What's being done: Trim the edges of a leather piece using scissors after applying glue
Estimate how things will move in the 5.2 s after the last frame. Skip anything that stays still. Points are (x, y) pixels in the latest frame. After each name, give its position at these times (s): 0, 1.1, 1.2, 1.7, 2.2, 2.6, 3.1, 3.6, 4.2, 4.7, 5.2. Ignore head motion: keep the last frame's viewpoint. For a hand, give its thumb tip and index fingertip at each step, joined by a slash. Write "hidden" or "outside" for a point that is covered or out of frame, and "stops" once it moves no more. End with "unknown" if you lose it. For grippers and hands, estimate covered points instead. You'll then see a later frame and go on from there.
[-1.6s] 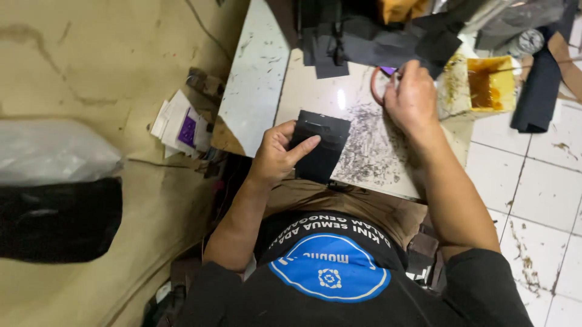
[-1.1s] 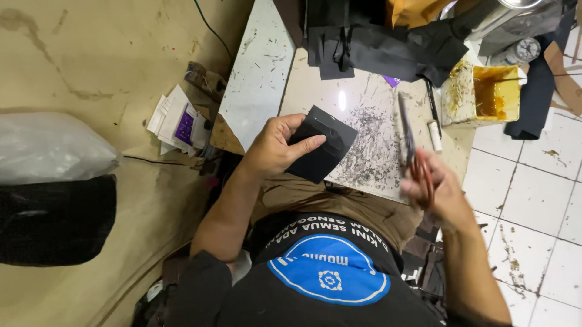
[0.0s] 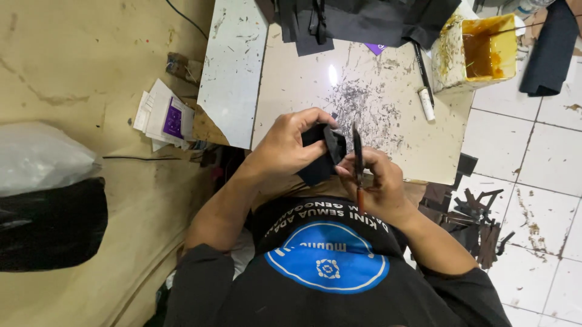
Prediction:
red-handled scissors: (358, 171) (383, 170) (389, 166) (375, 129) (381, 135) (377, 185) (369, 184) (368, 185) (367, 185) (370, 187) (373, 187)
left hand: (330, 143)/(341, 124) (321, 132)/(330, 115) (328, 135)/(338, 116) (329, 145)/(339, 126) (320, 145)/(335, 125) (320, 131)/(330, 112) (322, 131)/(333, 113) (321, 134)/(333, 115) (322, 137)/(336, 121) stops
right hand: (339, 169)/(349, 158) (373, 189)/(377, 171) (369, 179)/(377, 160) (362, 145)/(364, 123) (355, 150)/(365, 134) (373, 200)/(367, 189) (362, 189)/(354, 185) (364, 195)/(356, 191) (366, 195)/(358, 193) (373, 199)/(364, 198) (377, 201)/(367, 199)

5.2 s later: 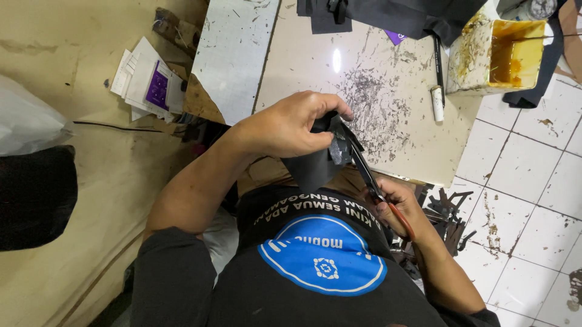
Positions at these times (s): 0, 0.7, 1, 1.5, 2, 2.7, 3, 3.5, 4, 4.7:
red-handled scissors: (374, 187) (372, 197) (372, 197) (394, 169) (399, 125) (403, 107) stops
black leather piece: (319, 153) (354, 171) (353, 172) (350, 171) (235, 116) (236, 60) (229, 55) (232, 58) (222, 41) (215, 22)
left hand: (330, 134)/(352, 121) (345, 153)/(362, 126) (346, 154)/(359, 125) (347, 148)/(355, 125) (231, 97)/(216, 69) (263, 92)/(219, 32) (258, 101)/(223, 36) (254, 89)/(233, 23) (224, 24)/outside (250, 65)/(245, 38)
right hand: (379, 203)/(365, 199) (377, 202)/(349, 190) (373, 203)/(352, 192) (403, 182)/(374, 169) (414, 130)/(382, 123) (421, 109)/(386, 107) (419, 107)/(384, 107) (416, 106)/(386, 105) (414, 108)/(385, 108) (408, 110)/(381, 108)

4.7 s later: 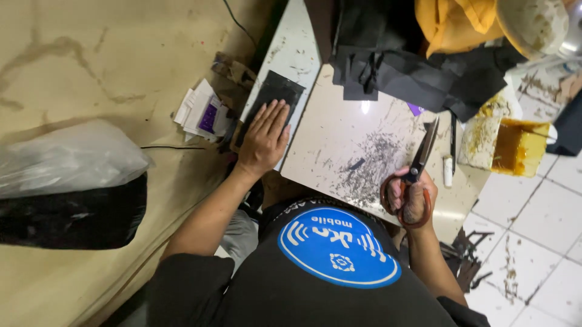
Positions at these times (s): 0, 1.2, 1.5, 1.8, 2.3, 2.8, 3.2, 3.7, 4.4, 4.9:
red-handled scissors: (413, 174) (416, 172) (415, 175) (417, 177) (420, 170) (416, 169) (439, 171) (446, 185) (426, 183) (430, 183)
black leather piece: hidden hidden hidden hidden (366, 19) (338, 132) (372, 184) (374, 172) (365, 198) (366, 199)
left hand: (290, 126)/(289, 107) (354, 183)/(361, 159) (346, 235)/(354, 226) (359, 33)/(345, 15) (362, 35)/(340, 5) (328, 132)/(323, 116) (362, 194)/(360, 184) (359, 194)/(371, 192) (367, 208)/(373, 197) (372, 211)/(380, 199)
right hand: (420, 181)/(397, 171) (417, 176)/(399, 169) (420, 178)/(401, 172) (422, 179)/(402, 172) (419, 172)/(401, 165) (405, 173)/(397, 165) (399, 175)/(416, 166) (427, 191)/(428, 170) (392, 190)/(409, 176) (394, 191)/(410, 177)

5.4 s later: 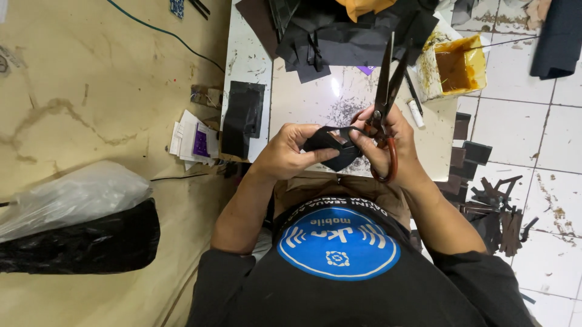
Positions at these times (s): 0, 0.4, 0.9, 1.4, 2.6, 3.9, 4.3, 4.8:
red-handled scissors: (378, 118) (379, 113) (394, 109) (390, 113) (369, 173) (363, 179) stops
black leather piece: (334, 147) (331, 147) (324, 146) (323, 152) (298, 145) (297, 149) (297, 154) (295, 156)
left hand: (340, 153)/(343, 144) (338, 147)/(339, 138) (329, 141)/(333, 126) (320, 140)/(332, 142) (305, 132)/(306, 109) (306, 138)/(312, 112) (308, 143)/(315, 121) (306, 147)/(313, 125)
right hand: (353, 132)/(364, 116) (353, 132)/(362, 114) (355, 125)/(374, 104) (355, 128)/(370, 112) (362, 185)/(356, 183) (357, 190)/(354, 186) stops

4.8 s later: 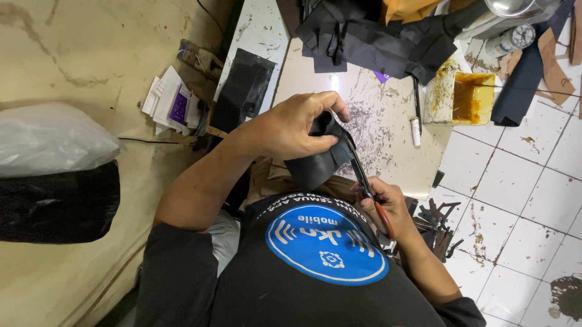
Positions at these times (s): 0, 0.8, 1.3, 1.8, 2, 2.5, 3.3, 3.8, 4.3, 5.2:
red-handled scissors: (366, 187) (364, 196) (362, 194) (363, 187) (370, 173) (361, 164) (378, 151) (388, 138) stops
black leather piece: (318, 153) (336, 169) (332, 170) (326, 168) (293, 149) (240, 89) (243, 80) stops
left hand: (329, 145)/(342, 124) (341, 154)/(353, 127) (337, 155)/(351, 132) (339, 149)/(350, 125) (311, 128)/(310, 106) (243, 51)/(228, 69) (325, 166)/(329, 161) (320, 41)/(325, 23) (301, 3)/outside (247, 84)/(206, 66)
right hand: (362, 198)/(354, 193) (368, 199)/(347, 194) (361, 200)/(349, 196) (362, 194)/(350, 192) (377, 181)/(355, 177) (369, 168)/(351, 167) (394, 155)/(364, 154) (399, 141)/(374, 135) (396, 142)/(376, 135) (392, 139)/(375, 134)

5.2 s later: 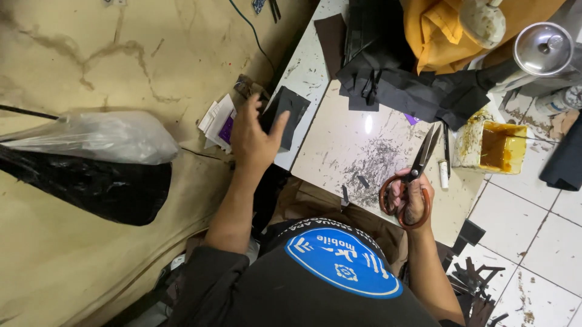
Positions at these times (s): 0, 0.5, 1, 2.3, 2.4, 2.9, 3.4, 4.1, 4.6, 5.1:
black leather piece: (286, 116) (300, 105) (299, 124) (300, 105) (312, 120) stops
black leather piece: hidden hidden hidden hidden hidden (374, 43) (352, 58) (367, 184) (379, 170) (365, 171)
left hand: (288, 114)/(258, 97) (302, 102)/(299, 97) (318, 134)/(300, 108) (303, 116)/(283, 78) (307, 97)/(295, 68) (390, 57)/(373, 36) (350, 69)/(339, 72) (376, 168)/(379, 163) (382, 167)/(381, 166) (367, 171)/(363, 162)
right hand: (416, 177)/(400, 172) (417, 180)/(401, 175) (417, 181)/(401, 175) (415, 178)/(401, 172) (415, 178)/(399, 173) (415, 176)/(399, 172) (410, 176)/(396, 171) (383, 184)/(399, 169) (372, 187)/(407, 173) (384, 175)/(401, 167)

